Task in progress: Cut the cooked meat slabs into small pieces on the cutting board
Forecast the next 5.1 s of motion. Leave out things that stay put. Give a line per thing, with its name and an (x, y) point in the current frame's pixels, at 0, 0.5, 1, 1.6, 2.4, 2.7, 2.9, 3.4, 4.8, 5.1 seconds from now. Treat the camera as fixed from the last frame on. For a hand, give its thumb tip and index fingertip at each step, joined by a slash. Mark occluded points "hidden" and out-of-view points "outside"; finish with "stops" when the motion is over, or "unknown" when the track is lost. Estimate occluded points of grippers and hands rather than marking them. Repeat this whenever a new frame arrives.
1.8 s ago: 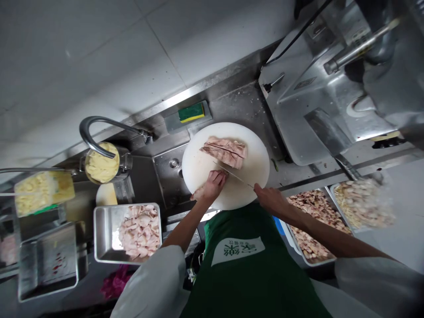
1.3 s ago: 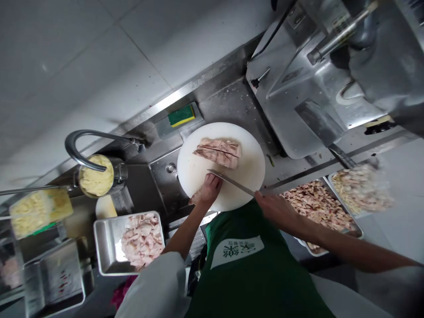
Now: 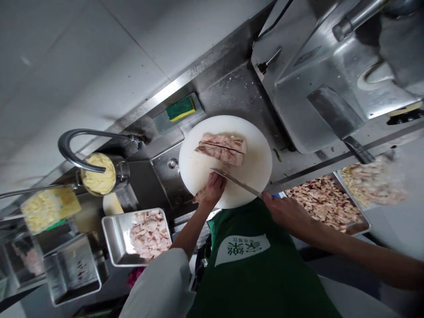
steel kitchen knife: (237, 181) (220, 171) (209, 166) (219, 171) (210, 162) (235, 183) (211, 167) (233, 182) (211, 174) (224, 167)
small cooked meat strip: (205, 192) (205, 192) (205, 193) (204, 192) (204, 192) (205, 191) (204, 191) (205, 191) (209, 185) (213, 184)
left hand: (225, 179)/(227, 178) (224, 180)/(227, 177) (224, 180)/(226, 178) (224, 180)/(227, 179) (223, 181)/(226, 178) (224, 181)/(226, 181) (223, 181)/(226, 180) (224, 181)/(225, 182) (210, 196)/(202, 184) (213, 195)/(206, 184)
right hand: (275, 206)/(268, 203) (249, 187)/(243, 183) (240, 182)/(235, 180) (250, 191)/(245, 188) (238, 181)/(233, 177) (268, 208)/(261, 207) (242, 186)/(237, 183) (262, 204)/(255, 201) (239, 191)/(235, 185) (246, 190)/(247, 186)

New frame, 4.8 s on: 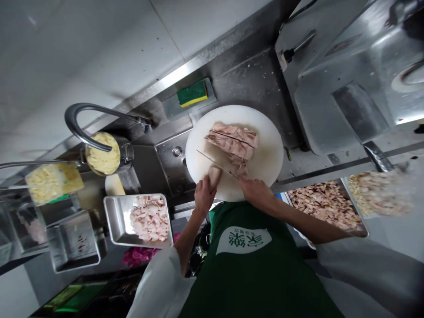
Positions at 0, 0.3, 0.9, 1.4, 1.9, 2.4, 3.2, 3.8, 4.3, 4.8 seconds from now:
steel kitchen knife: (218, 164) (233, 159) (231, 175) (226, 171) (212, 156) (223, 170) (226, 172) (228, 174) (213, 162) (208, 161)
left hand: (214, 187)/(208, 175) (218, 187)/(212, 174) (225, 175)/(226, 172) stops
right hand: (246, 185)/(242, 178) (254, 184)/(254, 181) (266, 199)/(260, 196) (267, 198)/(260, 196) (239, 174)/(232, 170) (262, 194)/(255, 193) (254, 191)/(248, 190) (257, 194)/(250, 191) (246, 180)/(240, 175) (240, 179)/(236, 178)

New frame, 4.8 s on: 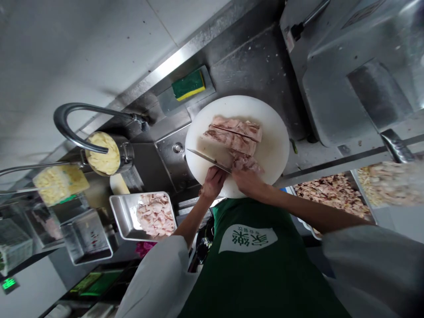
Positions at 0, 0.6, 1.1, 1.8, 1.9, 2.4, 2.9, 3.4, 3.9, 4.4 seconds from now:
steel kitchen knife: (209, 159) (237, 178) (216, 164) (215, 159) (221, 171) (207, 156) (234, 180) (213, 165) (206, 161) (230, 178)
right hand: (244, 177)/(239, 175) (272, 202)/(264, 200) (253, 183)/(247, 179) (248, 177)/(243, 174) (258, 194)/(252, 192) (236, 172)/(233, 167) (268, 206)/(259, 203) (248, 182)/(242, 177) (235, 175)/(232, 173) (270, 207)/(260, 201)

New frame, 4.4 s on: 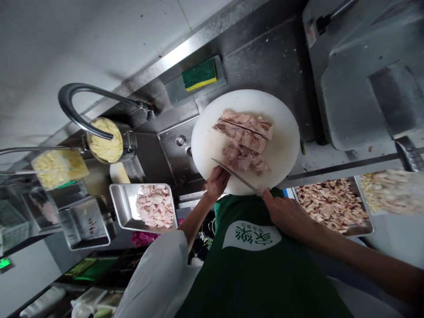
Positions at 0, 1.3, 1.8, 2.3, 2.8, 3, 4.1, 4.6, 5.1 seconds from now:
steel kitchen knife: (236, 175) (215, 156) (217, 164) (235, 177) (206, 150) (224, 172) (235, 179) (209, 156) (222, 170)
right hand: (276, 206)/(265, 200) (247, 177)/(240, 173) (250, 185)/(244, 182) (273, 207)/(264, 203) (239, 170)/(233, 164) (259, 198)/(253, 194) (272, 209)/(264, 207) (238, 175)/(233, 172) (252, 193)/(247, 191)

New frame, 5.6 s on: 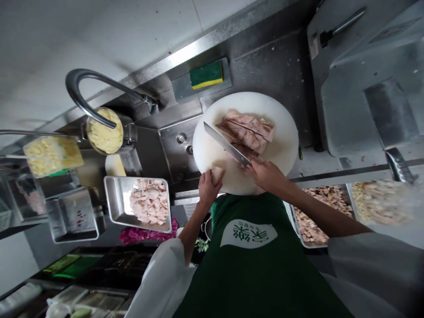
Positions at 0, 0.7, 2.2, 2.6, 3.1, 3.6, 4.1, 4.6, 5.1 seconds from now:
steel kitchen knife: (226, 144) (246, 160) (244, 169) (246, 178) (231, 166) (240, 175) (214, 157) (230, 169) (218, 156)
small cooked meat strip: (217, 174) (196, 205) (229, 175) (227, 178) stops
left hand: (220, 180)/(212, 170) (201, 205)/(194, 202) (236, 176)/(238, 172) (236, 176)/(237, 174) (236, 176)/(237, 171) (235, 176)/(235, 175) stops
right hand: (250, 168)/(252, 166) (273, 174)/(277, 174) (277, 196)/(270, 188) (282, 201)/(273, 198) (265, 188)/(257, 185) (274, 197)/(265, 194) (249, 175)/(243, 173) (271, 196)/(263, 193) (248, 175)/(242, 172)

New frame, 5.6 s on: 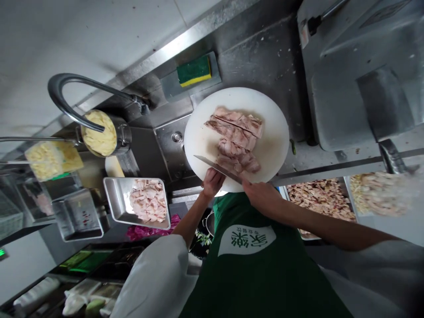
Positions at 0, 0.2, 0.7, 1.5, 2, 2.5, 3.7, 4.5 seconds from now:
steel kitchen knife: (219, 168) (213, 164) (226, 173) (211, 166) (229, 175) (213, 170) (214, 171) (234, 181)
right hand: (257, 192)/(251, 189) (246, 183)/(242, 182) (257, 194)/(250, 190) (248, 184)/(241, 176) (254, 192)/(249, 191) (249, 188)/(242, 184) (246, 193)/(240, 188) (264, 206)/(258, 206)

